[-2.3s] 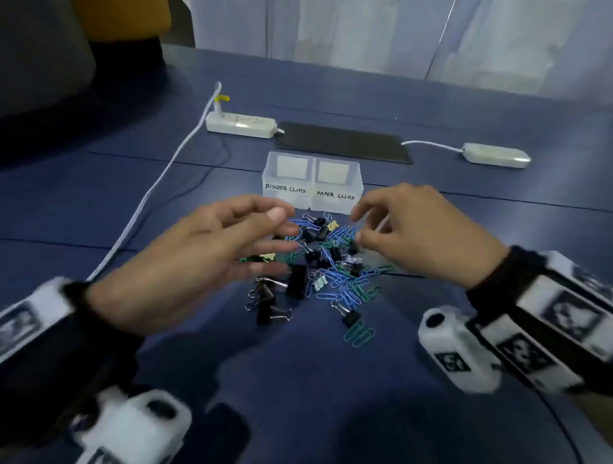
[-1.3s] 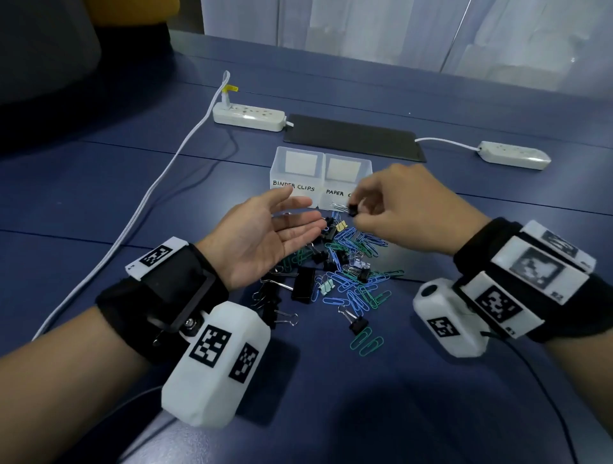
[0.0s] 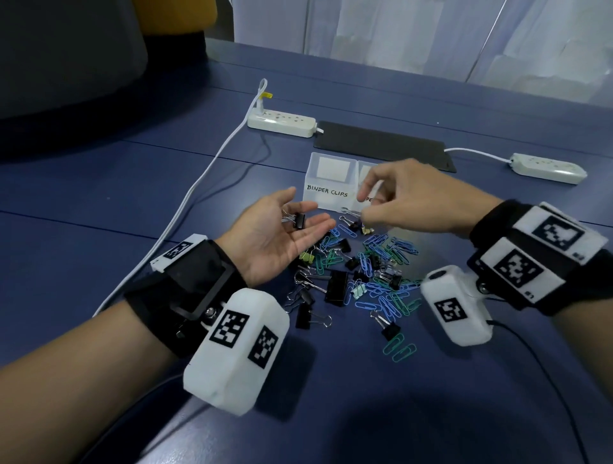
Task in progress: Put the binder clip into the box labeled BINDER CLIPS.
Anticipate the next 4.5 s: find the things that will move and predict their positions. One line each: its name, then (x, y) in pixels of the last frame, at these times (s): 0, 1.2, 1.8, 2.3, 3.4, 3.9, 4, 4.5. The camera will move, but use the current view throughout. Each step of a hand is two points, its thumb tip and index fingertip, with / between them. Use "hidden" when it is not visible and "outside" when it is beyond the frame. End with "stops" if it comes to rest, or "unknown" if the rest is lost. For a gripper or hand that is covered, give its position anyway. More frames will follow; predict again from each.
pale yellow binder clip: (367, 230) (367, 230) (367, 230) (367, 230) (347, 226) (288, 220) (275, 217) (274, 217)
small black binder clip: hidden hidden (350, 215) (296, 215) (296, 213) hidden hidden hidden
left hand: (296, 189)/(319, 203) (293, 181)/(318, 194) (295, 186)/(317, 198) (289, 192)/(312, 201) (288, 185)/(309, 197) (291, 190)/(313, 198) (279, 189)/(300, 194) (278, 185)/(300, 194)
right hand: (358, 218)/(357, 205) (339, 245)/(336, 224) (356, 207)/(351, 223) (327, 192)/(327, 186) (349, 231)/(349, 224) (322, 183)/(318, 182) (338, 203)/(330, 200) (350, 222)/(344, 225)

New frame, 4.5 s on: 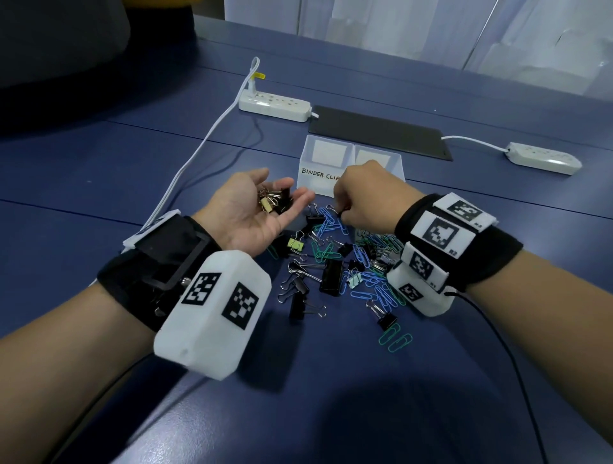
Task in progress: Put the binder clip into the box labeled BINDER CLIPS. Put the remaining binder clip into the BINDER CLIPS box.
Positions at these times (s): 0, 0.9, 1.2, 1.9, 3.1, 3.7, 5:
pale yellow binder clip: (267, 204) (249, 203) (251, 203) (264, 222) hidden hidden hidden
small black binder clip: hidden (307, 227) (308, 230) (302, 211) (260, 204) hidden hidden
small black binder clip: hidden hidden hidden hidden (316, 226) (292, 195) hidden
left hand: (272, 170)/(295, 180) (258, 169)/(276, 176) (262, 168)/(278, 176) (277, 189)/(296, 193) (256, 172)/(277, 176) (292, 161)/(312, 177) (348, 147)/(348, 148)
right hand: (346, 210)/(340, 213) (311, 221)/(311, 220) (312, 227)/(310, 218) (301, 198)/(297, 203) (310, 235)/(315, 223) (349, 141)/(345, 147) (352, 211)/(350, 217)

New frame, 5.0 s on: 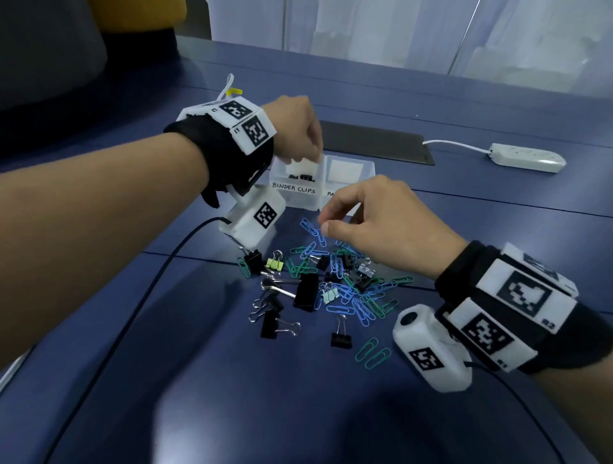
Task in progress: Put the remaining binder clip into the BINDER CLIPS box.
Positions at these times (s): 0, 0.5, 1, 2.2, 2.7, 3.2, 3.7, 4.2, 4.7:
large black binder clip: (306, 292) (306, 292) (306, 292) (306, 292) (306, 292) (306, 292) (301, 289) (307, 290) (311, 270)
lime yellow binder clip: (275, 264) (275, 264) (275, 264) (233, 239) (221, 241) (224, 244) (227, 250) (228, 254) (229, 255)
small black binder clip: (253, 261) (244, 262) (255, 247) (235, 244) (225, 246) (228, 248) (230, 252) (230, 256) (232, 258)
small black binder clip: hidden hidden (273, 265) (273, 265) (270, 261) (230, 222) (233, 225) (234, 229) (236, 231)
left hand: (322, 157)/(322, 157) (220, 151)/(222, 156) (228, 207)/(233, 212) (222, 206)/(247, 202) (213, 207)/(238, 205) (224, 213)/(227, 210) (224, 207)/(246, 213) (230, 211)/(251, 216) (233, 215)/(253, 219)
right hand: (323, 223)/(321, 229) (247, 269)/(233, 247) (259, 246)/(253, 243) (230, 209)/(233, 182) (268, 268)/(271, 259) (250, 241)/(254, 224) (301, 313)/(266, 280) (302, 295)/(279, 260) (304, 298)/(283, 261)

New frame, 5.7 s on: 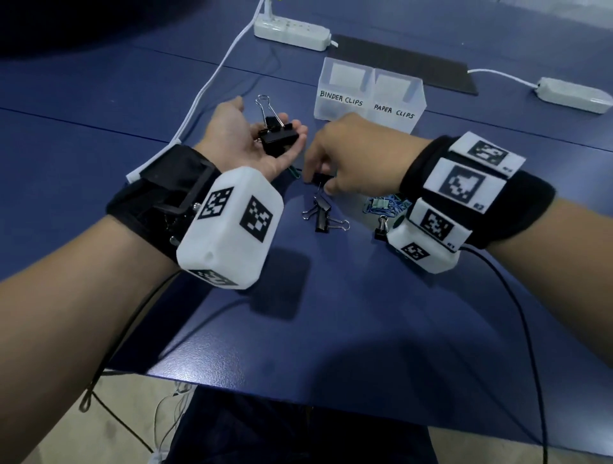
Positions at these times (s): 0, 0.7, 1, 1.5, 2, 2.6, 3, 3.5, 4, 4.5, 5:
large black binder clip: (277, 138) (312, 133) (331, 87) hidden hidden hidden (336, 87) stops
lavender binder clip: hidden hidden (406, 183) (406, 183) (406, 183) (406, 183) (406, 183) (405, 181) (396, 176) (395, 148) (338, 148)
small black binder clip: hidden hidden (370, 166) (370, 166) (370, 166) (366, 167) (350, 165) (329, 162) (338, 163) (348, 166) (335, 156)
left hand: (241, 97)/(288, 115) (290, 91)/(322, 104) (329, 57)/(345, 73) (361, 88)/(342, 90) (356, 97)/(351, 93) (356, 68)/(370, 69) (354, 107)/(365, 125) (326, 122)/(362, 148) (345, 121)/(370, 144) (362, 134)/(379, 148) (338, 122)/(362, 134)
right hand: (324, 183)/(302, 179) (325, 76)/(325, 74) (404, 83)/(400, 87) (439, 113)/(432, 112) (398, 156)/(393, 154) (363, 169)/(360, 162) (371, 142)/(373, 136) (411, 188)/(400, 175) (406, 175)/(405, 179) (406, 140)/(407, 155) (392, 166)/(386, 161)

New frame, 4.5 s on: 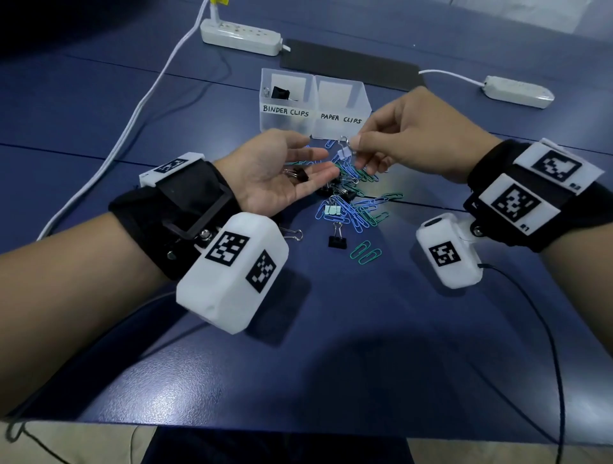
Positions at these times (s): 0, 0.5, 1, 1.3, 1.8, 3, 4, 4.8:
lavender binder clip: (344, 153) (286, 156) (293, 165) (291, 169) (295, 170) hidden (283, 163) (276, 176)
small black binder clip: (299, 174) (284, 164) (289, 173) hidden hidden hidden hidden hidden
small black binder clip: hidden (337, 176) (304, 166) (284, 160) (286, 160) (270, 154) (277, 160) hidden
left hand: (309, 141)/(328, 155) (283, 129)/(308, 141) (294, 137)/(311, 144) (285, 142)/(315, 151) (290, 143)/(319, 158) (259, 131)/(287, 143) (272, 137)/(297, 153) (268, 145)/(292, 157)
right hand: (352, 145)/(356, 159) (342, 171)/(337, 166) (330, 146)/(328, 150) (318, 142)/(317, 138) (342, 206)/(335, 197) (310, 198)/(309, 193) (303, 160)/(315, 154) (331, 207)/(330, 208)

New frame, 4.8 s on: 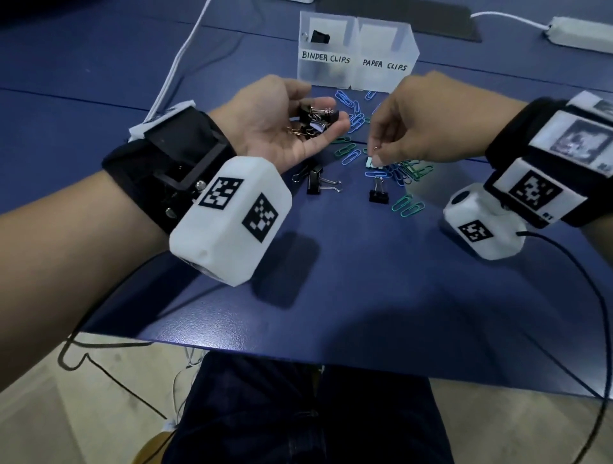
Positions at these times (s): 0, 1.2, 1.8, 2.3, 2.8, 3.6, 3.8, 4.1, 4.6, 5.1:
medium black binder clip: (316, 183) (316, 183) (316, 183) (316, 183) (316, 183) (316, 183) (316, 183) (316, 183) (310, 134) (297, 94)
black binder clip: (378, 196) (378, 196) (378, 196) (378, 196) (378, 196) (349, 181) (342, 177) (331, 171) (324, 135) (317, 99)
black binder clip: (312, 167) (324, 150) (283, 74) hidden hidden hidden hidden hidden hidden hidden
mint green binder clip: (373, 162) (253, 82) (296, 47) hidden hidden hidden hidden hidden hidden hidden
lavender binder clip: (317, 125) (258, 103) hidden hidden hidden hidden hidden hidden hidden hidden
left hand: (311, 90)/(336, 102) (251, 68)/(269, 71) (299, 19)/(307, 42) (364, 16)/(330, 11) (355, 36)/(342, 21) unknown
right hand: (373, 158)/(372, 159) (326, 158)/(312, 151) (370, 15)/(371, 16) (419, 86)/(418, 89) (413, 96)/(411, 102) unknown

